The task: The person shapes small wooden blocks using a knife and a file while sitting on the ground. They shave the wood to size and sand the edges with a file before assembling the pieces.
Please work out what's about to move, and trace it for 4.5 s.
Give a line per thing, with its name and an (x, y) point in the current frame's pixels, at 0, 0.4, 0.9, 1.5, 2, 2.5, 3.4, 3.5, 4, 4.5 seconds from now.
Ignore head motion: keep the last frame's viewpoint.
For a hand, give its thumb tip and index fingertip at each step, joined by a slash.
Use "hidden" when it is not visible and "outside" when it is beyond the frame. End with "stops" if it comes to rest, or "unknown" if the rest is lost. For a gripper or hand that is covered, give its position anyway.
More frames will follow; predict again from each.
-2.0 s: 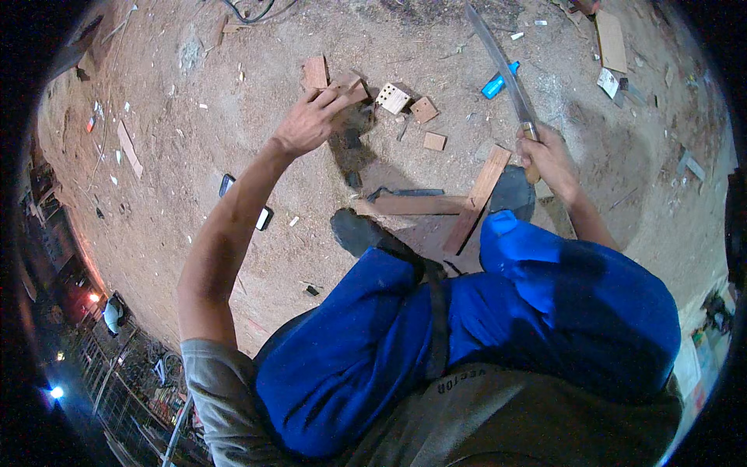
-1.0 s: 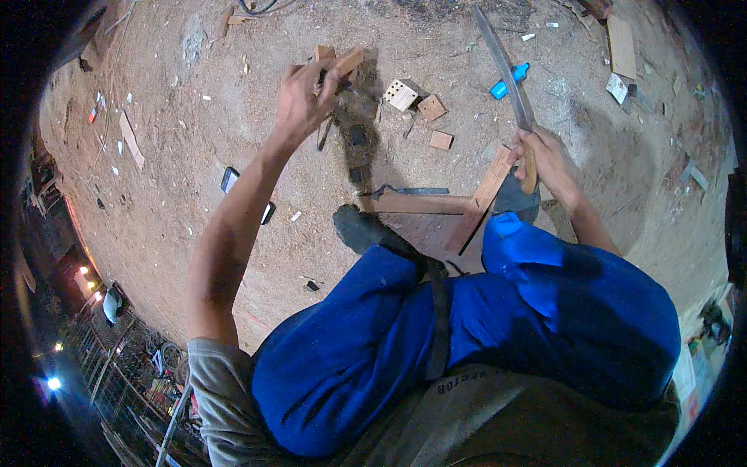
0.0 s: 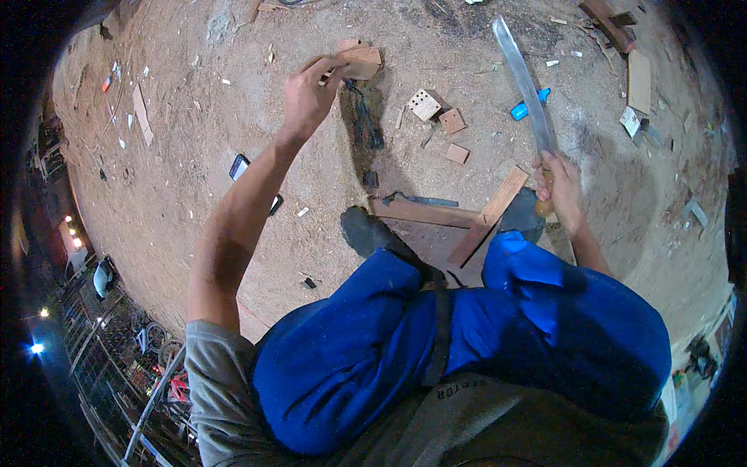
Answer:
long knife with wooden handle: (531, 105) (505, 107) (500, 115) (492, 122) (481, 132) (487, 140) (475, 150) (475, 151) (479, 153) (477, 158)
flat wooden blocks bound together: (361, 62) (418, 64) hidden hidden (422, 70) (426, 84) (420, 83) (417, 86) (406, 111) (410, 93)
dark rubber strip: (361, 111) (396, 91) hidden hidden (396, 114) (404, 117) (400, 123) (398, 126) hidden hidden
left hand: (345, 70)/(342, 59) (392, 48)/(389, 41) (420, 68)/(420, 57) (438, 79)/(432, 75) (410, 70)/(414, 61) (410, 76)/(412, 72) (403, 84)/(410, 83) (410, 91)/(418, 90) (418, 89)/(418, 82) (412, 99)/(413, 94)
right hand: (545, 155)/(535, 166) (537, 150)/(527, 163) (537, 151)/(530, 161) (520, 151)/(516, 174) (500, 142)/(498, 166) (503, 153)/(503, 176) (487, 155)/(488, 182) (482, 153)/(484, 181) (487, 154)/(489, 181) (485, 162)/(485, 186)

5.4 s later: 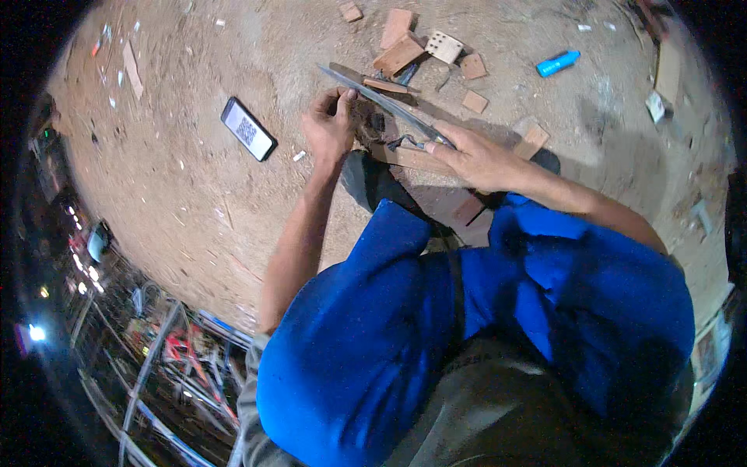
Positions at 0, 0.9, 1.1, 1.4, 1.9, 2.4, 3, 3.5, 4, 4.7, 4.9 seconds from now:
long knife with wooden handle: (397, 111) (413, 126) (401, 123) (389, 122) (394, 125) (384, 143) (468, 124) (502, 76) (521, 72) (504, 56) (503, 43)
flat wooden blocks bound together: (392, 82) (393, 88) (393, 88) (392, 92) (394, 98) (384, 102) (388, 96) (463, 99) (469, 100) (486, 93) (517, 98)
dark rubber strip: hidden hidden hidden hidden hidden hidden hidden (429, 71) (454, 64) (440, 75) (460, 88)
reddish rectangular wooden block: (397, 27) (397, 27) (397, 27) (397, 27) (397, 27) (397, 27) (397, 27) (452, 55) (479, 62) stops
left hand: (353, 93)/(352, 95) (355, 114)/(356, 112) (359, 111)/(362, 111) (350, 108)/(353, 110) (349, 110)/(347, 107) (278, 103)/(279, 103) (384, 116)/(358, 101) (444, 124)/(445, 98) (444, 83)/(429, 49) (419, 64)/(421, 78) (442, 85)/(444, 93)
right hand: (427, 148)/(425, 136) (459, 159)/(454, 143) (447, 155)/(444, 143) (430, 151)/(432, 142) (430, 154)/(433, 161) (422, 159)/(423, 170) (533, 169)/(532, 154) (514, 130)/(518, 112) (515, 112)/(526, 93) (494, 102)/(511, 78) (527, 107)/(535, 74)

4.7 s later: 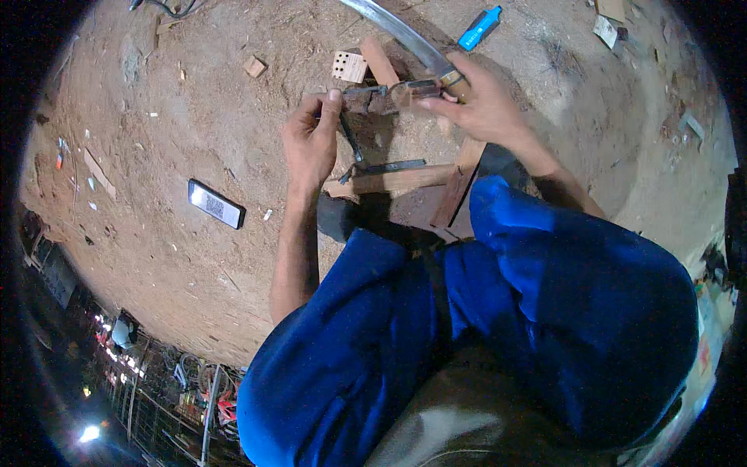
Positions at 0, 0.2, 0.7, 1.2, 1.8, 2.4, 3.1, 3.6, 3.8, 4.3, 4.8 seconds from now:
long knife with wooden handle: (418, 47) (414, 32) (482, 40) (433, 97) (431, 88) (497, 39) (478, 46) (482, 37) (483, 29) stops
flat wooden blocks bound together: (414, 92) (451, 84) (447, 68) (447, 68) (447, 68) (403, 45) (334, 67) (303, 70) (305, 60) (379, 95) (384, 93)
dark rubber strip: (360, 93) (387, 97) (389, 102) (392, 96) (406, 67) (346, 38) (265, 87) (229, 86) (266, 82) (369, 87) (449, 81)
reddish rectangular wooden block: (378, 62) (378, 62) (378, 62) (378, 62) (378, 62) (409, 23) (338, 33) (318, 40) hidden hidden hidden
left hand: (333, 93)/(344, 104) (366, 103)/(374, 107) (397, 108)/(392, 103) (395, 103)/(385, 113) (398, 70)/(397, 67) (313, 21)/(338, 26) (304, 72)/(287, 85) (261, 71)/(247, 72) (303, 75)/(288, 66) (395, 106)/(366, 66) (406, 109)/(385, 70)
right hand: (424, 101)/(434, 66) (464, 89)/(460, 51) (479, 82)/(488, 62) (473, 148)/(473, 144) (463, 133)/(462, 135) (504, 85)/(499, 72) (494, 99)/(498, 89) (514, 88)/(523, 67) (510, 81)/(514, 56) (405, 91)/(402, 81) (413, 94)/(407, 75)

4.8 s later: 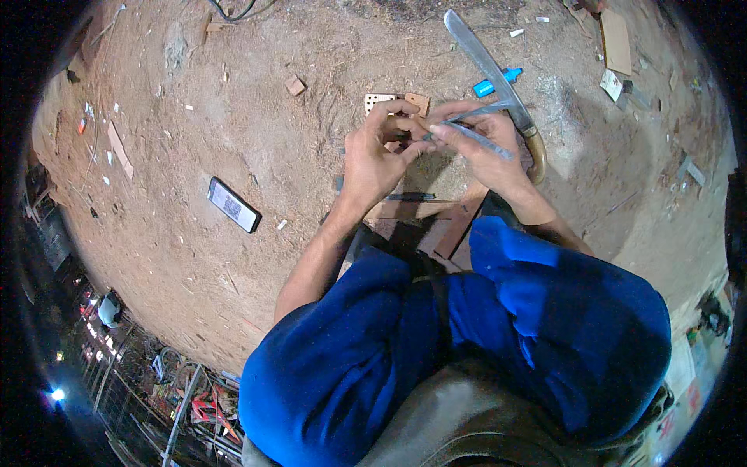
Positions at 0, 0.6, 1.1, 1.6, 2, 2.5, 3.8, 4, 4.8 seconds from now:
flat wooden blocks bound together: (409, 128) (411, 135) (430, 123) (436, 129) (452, 130) (453, 131) (486, 87) (466, 112) (440, 118)
dark rubber strip: (467, 126) (454, 110) (498, 101) (512, 106) (500, 118) (515, 110) (531, 111) (524, 118) (511, 104)
left hand: (426, 146)/(413, 109) (425, 149)/(425, 126) (428, 145)/(427, 108) (426, 148)/(428, 112) (462, 151)/(455, 106) (449, 146)/(448, 118) (442, 153)/(436, 122) (463, 156)/(439, 103) (424, 138)/(414, 107)
right hand: (435, 134)/(432, 116) (449, 118)/(447, 113) (492, 104)/(480, 99) (514, 103)/(501, 96) (501, 119)/(491, 112) (514, 111)/(504, 104) (534, 108)/(519, 101) (520, 123)/(512, 116) (513, 101)/(505, 97)

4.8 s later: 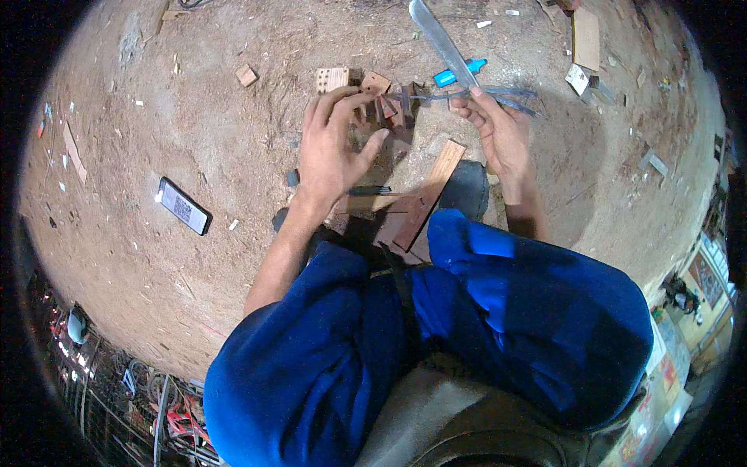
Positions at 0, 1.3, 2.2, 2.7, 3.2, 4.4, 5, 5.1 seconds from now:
long knife with wooden handle: (462, 75) (462, 75) (493, 91) (439, 94) (412, 95) (412, 104) (402, 100) (404, 98)
flat wooden blocks bound together: (397, 109) (359, 111) (462, 98) (438, 43) stops
dark rubber strip: (473, 95) (403, 140) (451, 84) (394, 78) (380, 88) stops
left hand: (380, 129)/(370, 97) (394, 131)/(403, 138) (455, 75)/(450, 73) (391, 81)/(389, 81) (387, 87)/(384, 81) (385, 91)/(377, 83) (375, 90)/(373, 84) (378, 89)/(375, 82)
right hand: (476, 91)/(467, 87) (431, 160)/(430, 137) (493, 137)/(507, 130) (461, 145)/(461, 130) (437, 140)/(436, 133) (431, 153)/(440, 137) (419, 151)/(426, 132) (423, 150)/(430, 130)

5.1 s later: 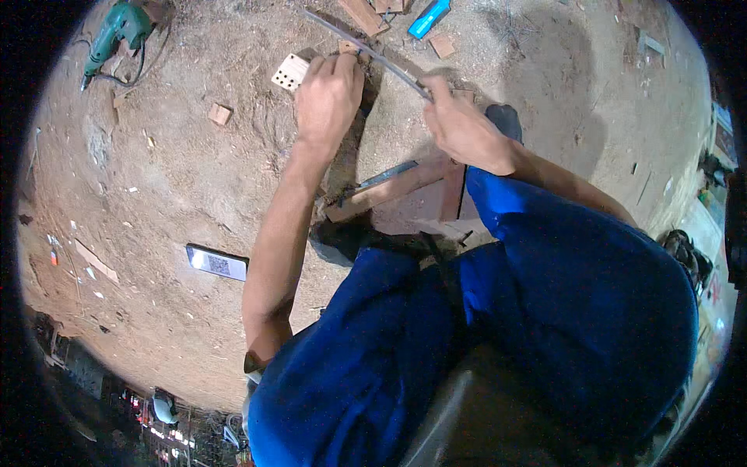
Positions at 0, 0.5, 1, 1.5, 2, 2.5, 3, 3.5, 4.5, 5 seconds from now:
long knife with wooden handle: (388, 65) (437, 101) (430, 103) (432, 99) (427, 83) (416, 85) (423, 100) (426, 101) (416, 89) (419, 95)
dark rubber strip: (358, 63) (356, 64) (353, 65) (355, 65) (353, 66) (352, 68) (350, 70) (350, 70) (346, 69) (343, 70)
left hand: (357, 68)/(351, 63) (360, 63)/(352, 52) (350, 71)/(346, 57) (361, 65)/(349, 56) (373, 57)/(360, 51) (371, 60)/(358, 52) (359, 65)/(349, 55) (359, 64)/(348, 54) (351, 64)/(346, 51) (352, 63)/(347, 52)
right hand: (431, 110)/(428, 87) (490, 151)/(478, 129) (478, 157)/(471, 131) (465, 152)/(459, 116) (469, 148)/(462, 123) (465, 155)/(455, 129) (461, 162)/(455, 129) (457, 161)/(455, 133) (465, 149)/(462, 130) (465, 154)/(456, 124)

